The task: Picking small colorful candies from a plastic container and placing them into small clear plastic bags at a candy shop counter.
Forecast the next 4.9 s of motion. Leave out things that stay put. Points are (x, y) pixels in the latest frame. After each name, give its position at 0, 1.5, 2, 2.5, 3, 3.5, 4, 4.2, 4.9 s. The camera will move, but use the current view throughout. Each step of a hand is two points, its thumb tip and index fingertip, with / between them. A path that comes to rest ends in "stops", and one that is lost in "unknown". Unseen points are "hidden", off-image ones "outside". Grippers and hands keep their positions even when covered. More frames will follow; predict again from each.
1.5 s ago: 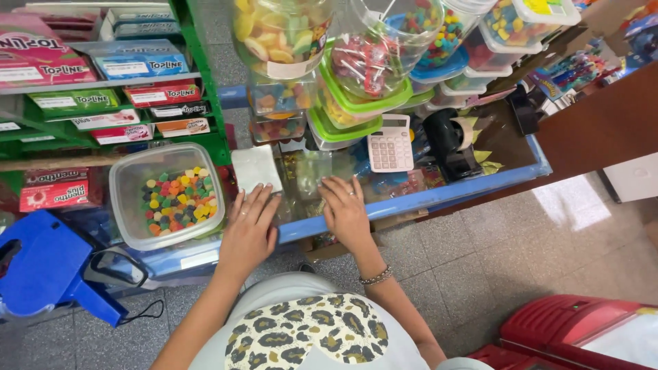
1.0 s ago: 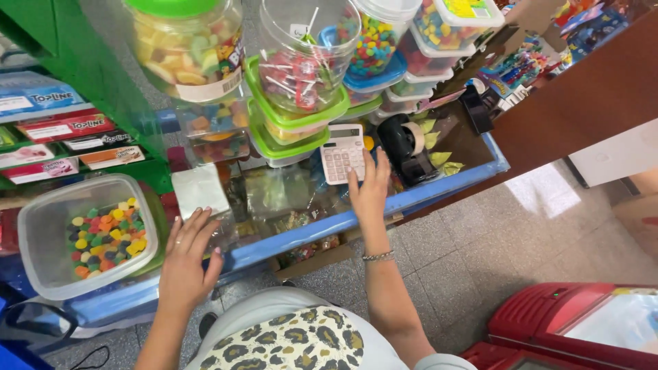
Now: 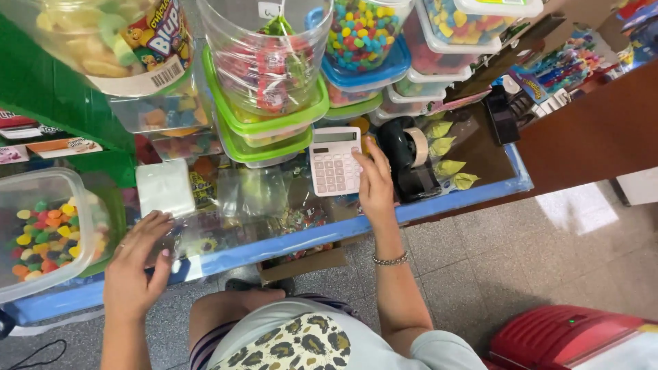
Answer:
left hand: (167, 249)/(174, 225) (163, 247)/(170, 225) (165, 246)/(172, 224) (161, 247)/(168, 225) (160, 247)/(167, 227) (160, 246)/(168, 228) (160, 253)/(172, 234) (160, 253)/(169, 235) (161, 252)/(165, 260)
right hand: (365, 170)/(353, 156) (351, 177)/(343, 167) (368, 178)/(361, 170) (368, 185)/(365, 191) (369, 181)/(364, 191) (368, 177)/(364, 180) (366, 177)/(364, 171) (367, 176)/(364, 170) (364, 175)/(368, 158)

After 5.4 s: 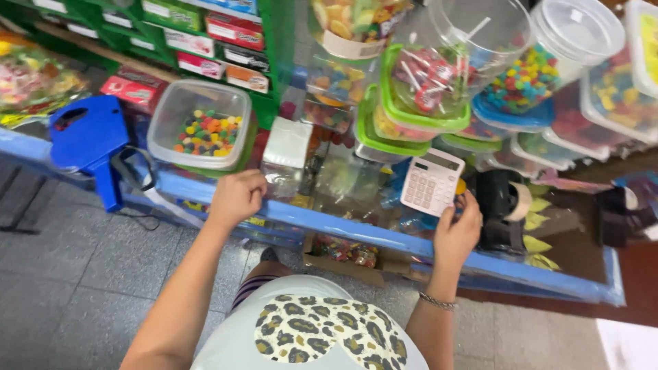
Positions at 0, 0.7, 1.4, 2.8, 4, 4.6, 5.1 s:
left hand: (259, 189)/(260, 196) (248, 193)/(255, 202) (245, 192)/(255, 204) (244, 192)/(254, 200) (244, 192)/(255, 200) (245, 190)/(255, 201) (250, 192)/(258, 201)
right hand: (454, 208)/(467, 194) (446, 201)/(458, 184) (443, 205)/(441, 191) (453, 211)/(447, 199) (456, 219)/(449, 210) (457, 221)/(446, 219) (454, 217)/(451, 210)

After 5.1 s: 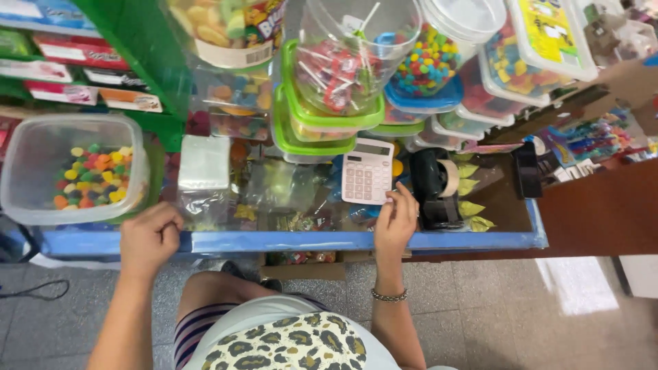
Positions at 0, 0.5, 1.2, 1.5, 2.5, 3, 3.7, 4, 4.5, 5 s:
left hand: (168, 226)/(179, 234) (178, 218)/(183, 229) (181, 219)/(185, 233) (182, 220)/(185, 233) (242, 237)/(245, 224) (211, 253)/(217, 247) (276, 224)/(282, 221) (274, 228)/(279, 221) (278, 232)/(283, 226) (281, 232)/(285, 227)
right hand: (391, 203)/(387, 196) (283, 230)/(294, 202) (256, 255)/(263, 232) (250, 255)/(248, 232) (259, 234)/(260, 224) (215, 239)/(218, 245) (387, 172)/(391, 157) (387, 181)/(389, 162) (380, 198)/(372, 190) (387, 198)/(381, 189)

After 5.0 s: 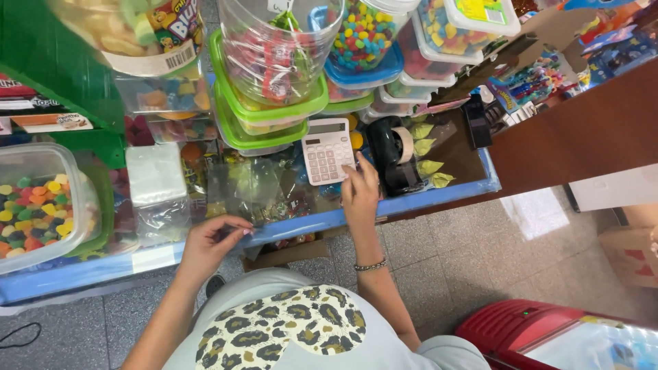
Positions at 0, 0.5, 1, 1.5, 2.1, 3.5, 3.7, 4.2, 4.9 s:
small clear plastic bag: hidden hidden hidden hidden hidden (221, 239) (182, 255) (14, 303) outside
left hand: (248, 231)/(251, 225) (246, 234)/(249, 228) (245, 234)/(249, 228) (247, 232)/(251, 227) (249, 228)/(250, 222) (202, 264)/(208, 256) (165, 275)/(162, 269) outside outside
right hand: (347, 176)/(340, 169) (348, 173)/(344, 159) (341, 175)/(333, 164) (331, 185)/(319, 178) (355, 181)/(347, 171) (233, 217)/(236, 219) (198, 234)/(198, 230) (34, 271)/(38, 270) outside

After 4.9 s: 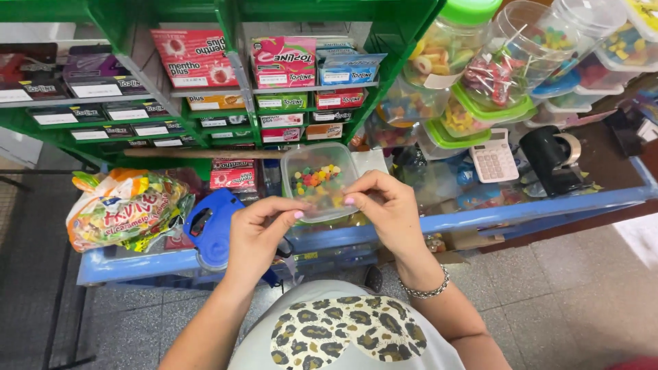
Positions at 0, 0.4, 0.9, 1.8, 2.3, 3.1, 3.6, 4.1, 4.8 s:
small clear plastic bag: (325, 205) (313, 188) (317, 194) (323, 182) (323, 189) (369, 162) (417, 154) (401, 152) (368, 177)
left hand: (307, 212)/(310, 207) (301, 193)/(303, 187) (304, 193)/(299, 185) (299, 182)/(296, 175) (301, 189)/(293, 186) (325, 175)/(326, 170) (394, 163)/(390, 158) (390, 169)/(393, 160) (361, 174)/(368, 167)
right hand: (342, 196)/(345, 194) (332, 175)/(331, 171) (330, 172)/(332, 173) (346, 164)/(343, 161) (343, 174)/(344, 172) (428, 157)/(425, 151) (440, 143)/(440, 143) (415, 138)/(411, 138) (369, 162)/(370, 168)

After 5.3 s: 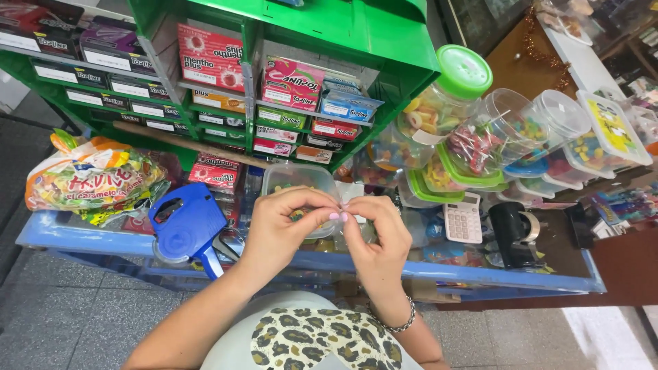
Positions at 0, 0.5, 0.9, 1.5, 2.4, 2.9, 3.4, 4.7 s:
small clear plastic bag: (340, 214) (337, 214) (335, 213) (340, 248) (351, 319) (354, 346) (368, 310) (307, 253)
left hand: (338, 211)/(339, 209) (328, 211)/(326, 213) (324, 213)/(323, 216) (331, 245)/(352, 236) (332, 300)/(326, 305) (309, 361)/outside (354, 293)/(358, 306) (317, 278)/(333, 265)
right hand: (346, 207)/(344, 210) (347, 224)/(336, 219) (340, 220)/(330, 213) (348, 233)/(329, 221) (384, 289)/(384, 307) (368, 321)/(364, 342) (393, 290)/(374, 306) (321, 246)/(320, 228)

